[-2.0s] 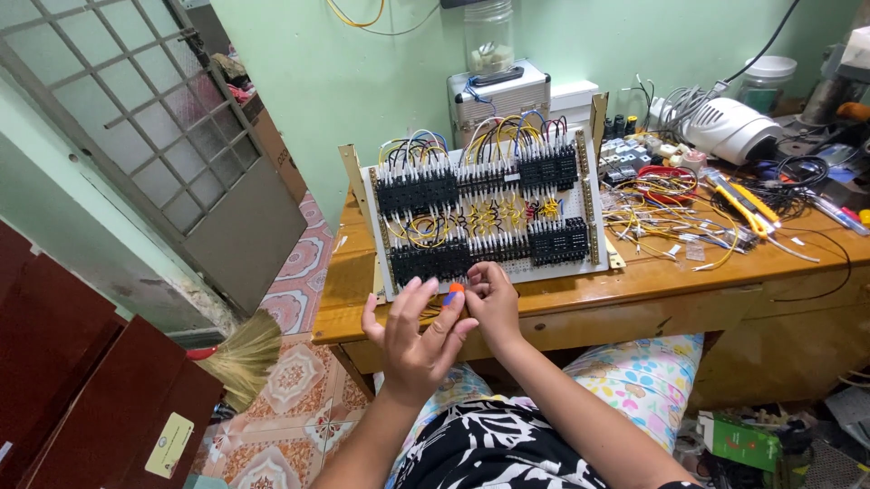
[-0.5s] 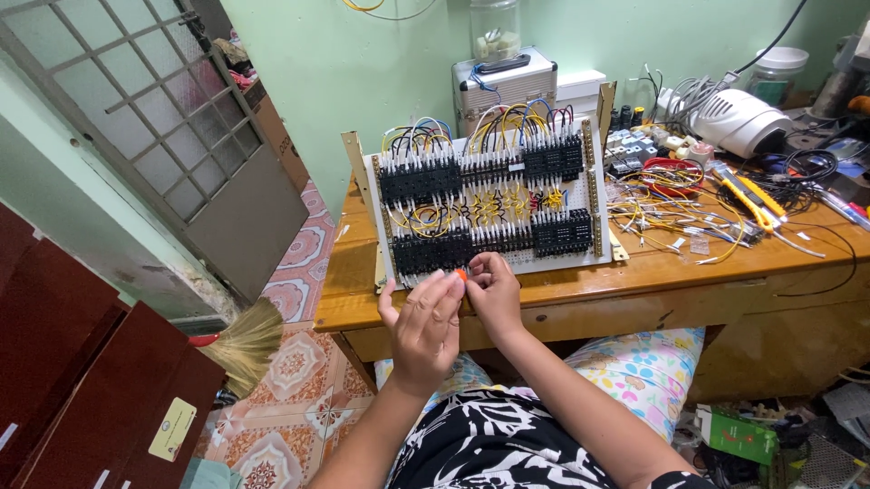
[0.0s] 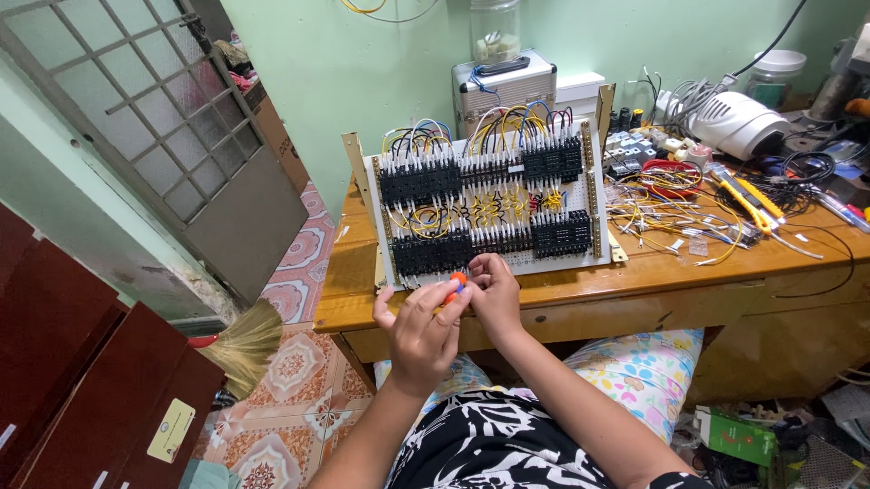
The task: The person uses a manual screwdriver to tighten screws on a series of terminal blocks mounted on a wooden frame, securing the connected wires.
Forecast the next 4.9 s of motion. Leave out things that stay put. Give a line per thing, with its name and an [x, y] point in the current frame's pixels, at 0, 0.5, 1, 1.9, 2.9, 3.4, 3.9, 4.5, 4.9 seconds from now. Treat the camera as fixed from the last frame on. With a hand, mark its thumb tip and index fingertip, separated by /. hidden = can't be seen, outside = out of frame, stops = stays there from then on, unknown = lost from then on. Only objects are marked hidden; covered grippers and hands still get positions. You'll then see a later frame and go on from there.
left hand: [458, 307]/[473, 292] [475, 307]/[469, 280] [471, 303]/[468, 274] [462, 301]/[470, 287] [472, 304]/[477, 291] [461, 309]/[472, 293] [467, 315]/[472, 300] [454, 306]/[464, 290] [457, 303]/[456, 287]

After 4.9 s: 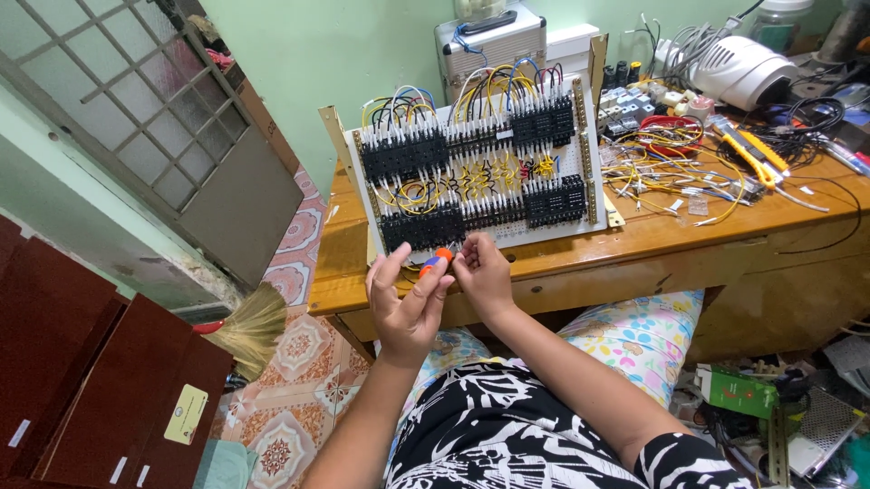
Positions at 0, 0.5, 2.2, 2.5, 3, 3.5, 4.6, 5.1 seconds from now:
orange and blue screwdriver: [442, 257] [446, 256] [457, 261] [444, 291] hidden hidden [371, 357] [368, 314]
short black wire with white ends: hidden hidden hidden hidden hidden [628, 129] [477, 296] [433, 314]
left hand: [448, 280]/[445, 264] [456, 281]/[453, 260] [467, 284]/[463, 263] [444, 316]/[447, 313] [367, 394]/[366, 407] [306, 395]/[311, 408] [394, 354]/[399, 328] [386, 291]/[375, 280]
right hand: [462, 257]/[466, 251] [461, 258]/[465, 251] [476, 262]/[478, 248] [632, 199]/[635, 194] [609, 181]/[614, 180] [628, 123]/[631, 125] [521, 308]/[518, 306] [478, 306]/[473, 304]

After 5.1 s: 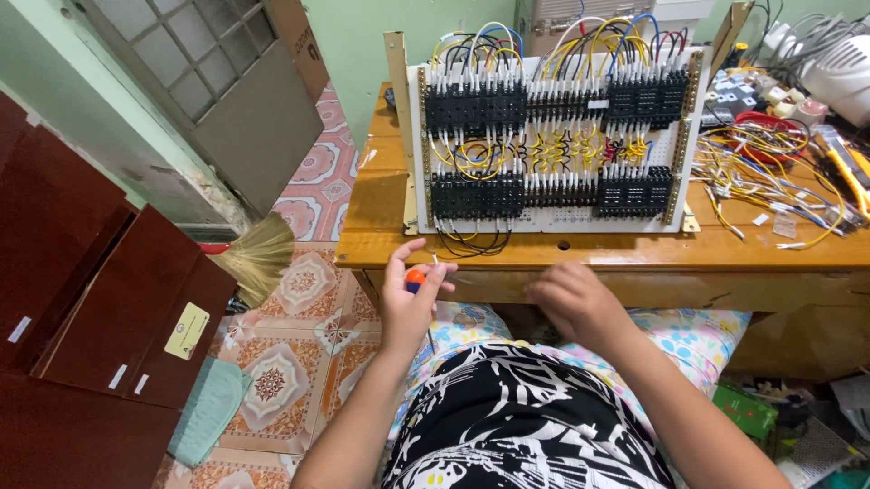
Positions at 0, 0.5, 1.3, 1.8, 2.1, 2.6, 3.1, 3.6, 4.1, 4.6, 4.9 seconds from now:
orange and blue screwdriver: [417, 285] [437, 264] [399, 253] [436, 233] [458, 249] [448, 240] [450, 239] [441, 236] [440, 230] [441, 232] [449, 237]
short black wire with white ends: [487, 297] [498, 262] [511, 276] [520, 271] [527, 272] [525, 269] [521, 263] [518, 268] stops
left hand: [441, 265]/[428, 249] [459, 251]/[453, 245] [404, 253]/[389, 229] [438, 247]/[426, 230] [459, 263]/[473, 249] [453, 255]/[451, 228] [461, 254]/[441, 220] [444, 247]/[433, 208] [441, 243]/[418, 189] [441, 246]/[424, 194] [456, 248]/[450, 199]
right hand: [537, 297]/[530, 293] [471, 260]/[468, 249] [461, 236]/[455, 229] [460, 238]/[460, 233] [462, 245]/[460, 233] [461, 241]/[458, 228] [461, 237]/[459, 223] [460, 235]/[462, 229] [463, 228]/[472, 229] [463, 228]/[479, 226] [464, 227]/[478, 224]

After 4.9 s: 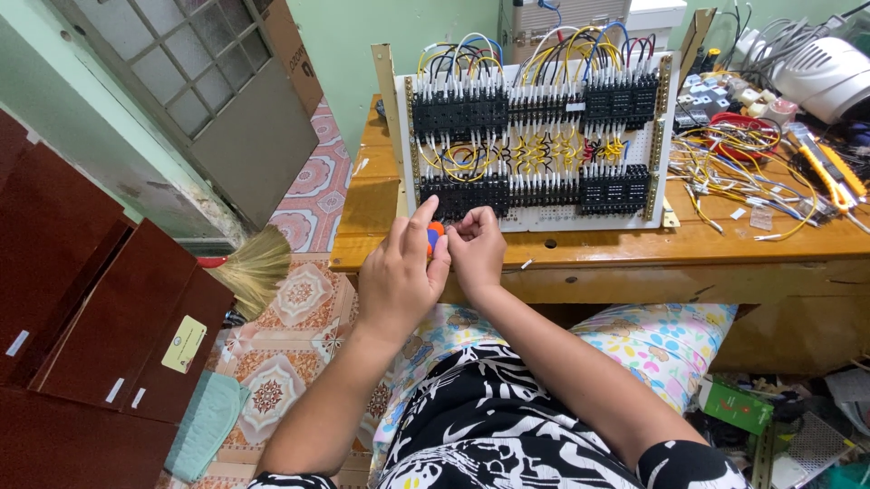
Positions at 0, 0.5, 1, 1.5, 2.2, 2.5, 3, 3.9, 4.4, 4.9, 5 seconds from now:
orange and blue screwdriver: [434, 234] [434, 234] [428, 229] [427, 229] [352, 248] [345, 258] [357, 264] [361, 272] [356, 275] stops
short black wire with white ends: [500, 270] [502, 265] [513, 258] [507, 250] [502, 254] stops
left hand: [440, 243]/[434, 197] [444, 246]/[440, 206] [432, 245]/[426, 199] [430, 248]/[421, 207] [346, 268]/[340, 256] [340, 277]/[334, 269] [349, 284]/[345, 275] [353, 295]/[348, 283] [348, 298]/[344, 288] stops
right hand: [452, 229]/[465, 225] [444, 237]/[444, 226] [451, 236]/[451, 223] [446, 232]/[449, 220] [448, 234]/[459, 225] [448, 233]/[465, 225] [453, 229]/[467, 223] [441, 234]/[445, 234] stops

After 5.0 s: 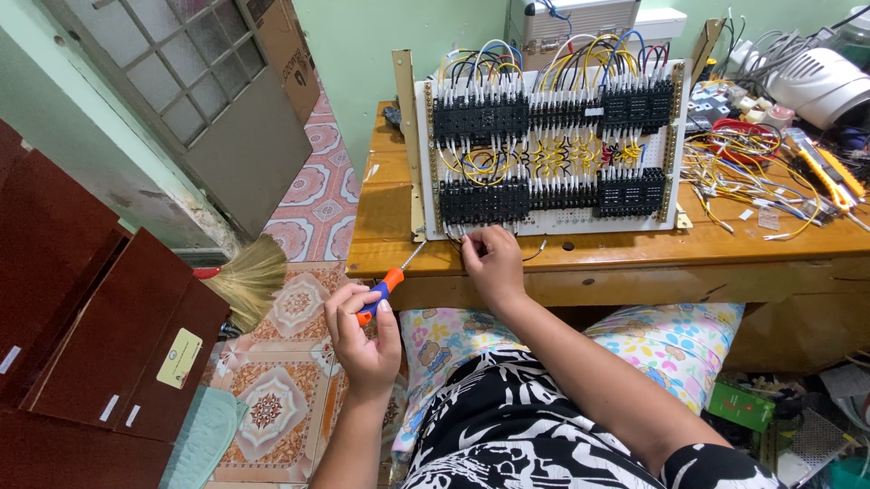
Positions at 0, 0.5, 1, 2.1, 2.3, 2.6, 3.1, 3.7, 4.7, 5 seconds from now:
orange and blue screwdriver: [389, 284] [394, 283] [394, 284] [431, 249] [437, 249] [446, 247] [461, 240] stops
left hand: [382, 302]/[378, 296] [387, 304]/[384, 297] [387, 303]/[384, 297] [432, 267]/[415, 246] [440, 264]/[423, 245] [453, 262]/[438, 242] [470, 264]/[474, 238] [467, 266]/[456, 233] [464, 262]/[457, 235] [463, 262]/[456, 244]

